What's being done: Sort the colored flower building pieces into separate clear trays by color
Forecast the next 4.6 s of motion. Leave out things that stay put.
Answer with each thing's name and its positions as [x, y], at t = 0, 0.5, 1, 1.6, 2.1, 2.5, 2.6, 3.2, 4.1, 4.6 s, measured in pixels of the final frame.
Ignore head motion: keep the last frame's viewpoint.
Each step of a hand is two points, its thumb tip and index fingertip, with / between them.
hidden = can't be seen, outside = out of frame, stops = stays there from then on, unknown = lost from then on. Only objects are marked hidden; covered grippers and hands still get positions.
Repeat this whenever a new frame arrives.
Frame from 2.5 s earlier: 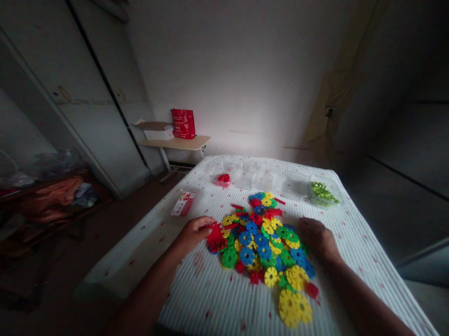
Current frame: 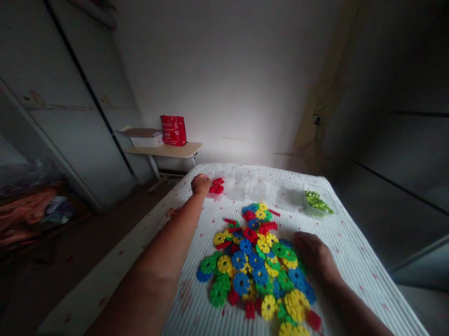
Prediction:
red flower piece: [274, 212] [274, 212] [278, 217] [281, 221] [243, 185] hidden hidden hidden hidden hidden
red flower piece: [249, 216] [249, 216] [249, 216] [249, 216] [249, 216] [249, 216] [249, 216] [251, 218] [242, 214] [233, 204]
left hand: [210, 181]/[210, 179] [258, 214]/[261, 214] [279, 222]/[277, 219] [280, 223]/[279, 222] [247, 190]/[244, 188] [217, 178]/[216, 175] [221, 182]/[222, 180] [246, 220]/[257, 217] [240, 218]/[248, 212] [232, 206]/[238, 204]

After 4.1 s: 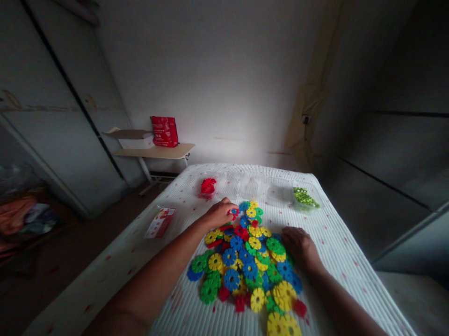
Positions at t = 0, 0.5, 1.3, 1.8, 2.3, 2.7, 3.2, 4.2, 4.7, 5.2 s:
red flower piece: [233, 212] [224, 203] hidden hidden hidden hidden hidden hidden hidden hidden
red flower piece: [241, 232] [241, 232] [241, 232] [241, 232] [243, 234] [242, 233] [228, 215] hidden hidden hidden
red cube connector: [300, 308] [300, 308] [300, 308] [300, 308] [300, 308] [300, 308] [300, 308] [300, 308] [274, 267] [255, 236]
left hand: [231, 217]/[239, 210] [223, 204]/[229, 202] [249, 215]/[253, 212] [247, 218]/[255, 220] [244, 243]/[249, 233] [239, 236]/[246, 232] [227, 221]/[232, 216] [231, 209]/[238, 208] [306, 323]/[306, 326] [252, 236]/[258, 237]
right hand: [284, 237]/[280, 238] [284, 237]/[281, 238] [285, 236]/[281, 237] [285, 236]/[281, 238] [285, 236]/[281, 238] [285, 236]/[281, 238] [284, 237]/[281, 237] [288, 234]/[283, 235] [294, 230]/[289, 230] [292, 232]/[288, 232]

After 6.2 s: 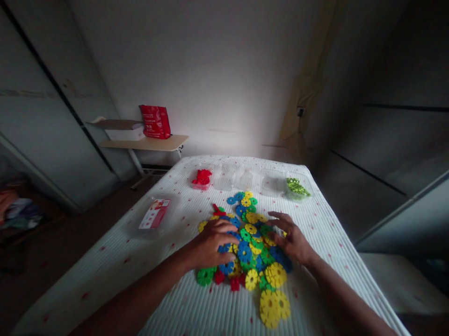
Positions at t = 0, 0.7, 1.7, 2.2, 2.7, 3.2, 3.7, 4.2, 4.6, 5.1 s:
red flower piece: hidden hidden hidden hidden [259, 232] [255, 231] [211, 181] [208, 178] hidden hidden
left hand: [232, 257]/[239, 243] [227, 257]/[236, 245] [233, 264]/[245, 251] [235, 264]/[246, 247] [232, 239]/[242, 231] [243, 231]/[249, 225] [207, 187]/[208, 187] [208, 173]/[208, 173] [204, 171]/[206, 172] unknown
right hand: [270, 234]/[265, 225] [279, 229]/[274, 229] [268, 243]/[264, 228] [268, 235]/[266, 226] [268, 233]/[265, 232] [266, 235]/[264, 236] [264, 234]/[259, 230] [264, 233]/[260, 234] stops

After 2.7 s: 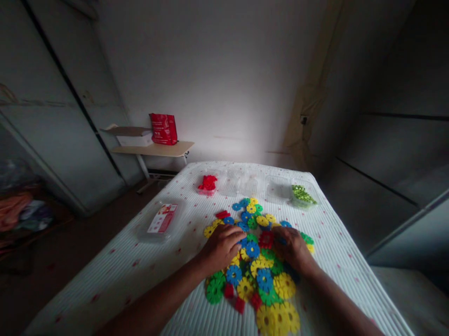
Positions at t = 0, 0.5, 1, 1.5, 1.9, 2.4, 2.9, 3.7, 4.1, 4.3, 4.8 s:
red flower piece: [266, 240] [262, 238] [218, 187] [214, 184] hidden hidden hidden hidden hidden hidden hidden
red flower piece: [222, 215] [222, 215] [222, 215] [222, 215] [222, 215] [220, 209] [217, 204] hidden hidden hidden hidden
left hand: [240, 246]/[249, 238] [250, 238]/[256, 232] [214, 192]/[215, 192] [215, 179]/[214, 179] [211, 177]/[213, 178] unknown
right hand: [275, 240]/[272, 239] [274, 242]/[272, 244] [272, 241]/[267, 238] [271, 240]/[268, 241] [270, 242]/[267, 243] [270, 243]/[266, 242] [270, 243]/[267, 243] [272, 243]/[268, 242] [267, 248]/[260, 243] [250, 259]/[241, 239] [252, 250]/[247, 236]

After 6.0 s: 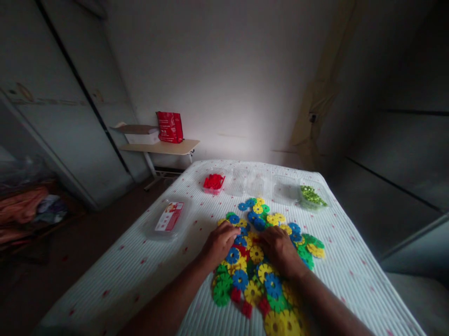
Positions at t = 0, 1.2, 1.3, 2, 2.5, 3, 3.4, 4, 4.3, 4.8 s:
red flower piece: hidden [225, 213] [217, 197] hidden hidden hidden hidden hidden hidden hidden
red flower piece: hidden [239, 244] [239, 244] [239, 244] [239, 244] [239, 244] [239, 244] [239, 244] [246, 242] [229, 209]
left hand: [235, 234]/[242, 236] [221, 215]/[227, 211] [215, 200]/[219, 196] [214, 170]/[217, 167] [224, 214]/[230, 215] [234, 273]/[239, 255] [221, 243]/[227, 240] [226, 241]/[231, 240] [239, 242]/[243, 244] [224, 211]/[229, 210]
right hand: [261, 241]/[258, 241] [262, 243]/[253, 239] [262, 244]/[253, 240] [263, 243]/[254, 240] [268, 244]/[260, 241] [261, 281]/[248, 261] [269, 251]/[263, 247] [260, 254]/[256, 252] [264, 254]/[262, 256] [263, 254]/[258, 253]

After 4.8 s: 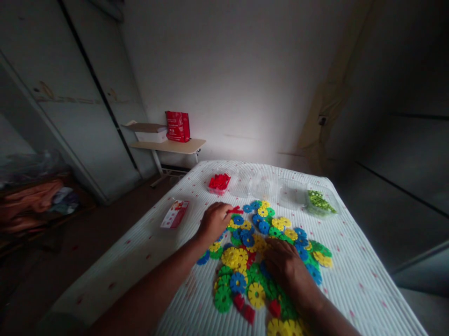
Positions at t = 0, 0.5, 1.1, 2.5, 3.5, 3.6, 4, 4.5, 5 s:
red flower piece: [250, 259] [250, 259] [250, 259] [247, 249] hidden hidden hidden hidden hidden
left hand: [229, 212]/[234, 212] [223, 184]/[222, 181] [240, 278]/[247, 264] [241, 254]/[243, 245] [223, 186]/[215, 185] [224, 185]/[215, 185] [208, 179]/[211, 179] [239, 323]/[243, 298] [252, 300]/[251, 301]
right hand: [268, 258]/[263, 257] [273, 255]/[267, 253] [264, 268]/[254, 255] [273, 256]/[269, 255] [272, 257]/[265, 249] [272, 257]/[265, 249] [277, 255]/[270, 249] [266, 302]/[257, 288] [276, 311]/[268, 296]

